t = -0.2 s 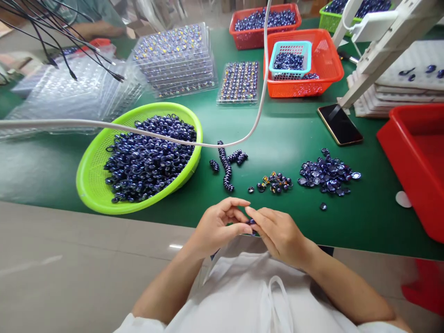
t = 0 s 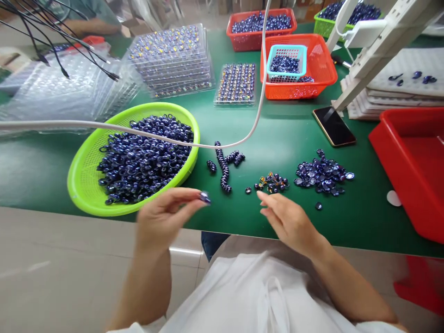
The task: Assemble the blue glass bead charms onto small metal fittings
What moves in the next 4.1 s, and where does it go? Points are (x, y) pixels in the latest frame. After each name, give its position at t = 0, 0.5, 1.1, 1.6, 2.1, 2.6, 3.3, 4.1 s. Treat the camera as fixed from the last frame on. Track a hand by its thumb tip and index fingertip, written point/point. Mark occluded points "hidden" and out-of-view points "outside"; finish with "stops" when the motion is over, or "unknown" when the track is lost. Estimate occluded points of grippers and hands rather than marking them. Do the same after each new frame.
small gold metal fitting: hidden hidden (281, 212) (282, 215) (282, 219) (275, 222) (277, 222) (282, 220)
round dark blue bead: (248, 191) (248, 191) (248, 191) (248, 191) (248, 191) (248, 191) (268, 205) (281, 216)
left hand: (203, 199)/(198, 192) (210, 175)/(209, 162) (281, 216)/(282, 211) (282, 223)/(279, 220) (280, 220)/(278, 217) (273, 222)/(273, 215) (267, 208)/(270, 203) (278, 219)/(287, 213)
right hand: (268, 211)/(258, 195) (287, 190)/(284, 193) (290, 216)/(290, 219) (283, 224)/(279, 218) (284, 222)/(282, 211) (281, 223)/(280, 224) (284, 222)/(283, 224) (287, 216)/(288, 223)

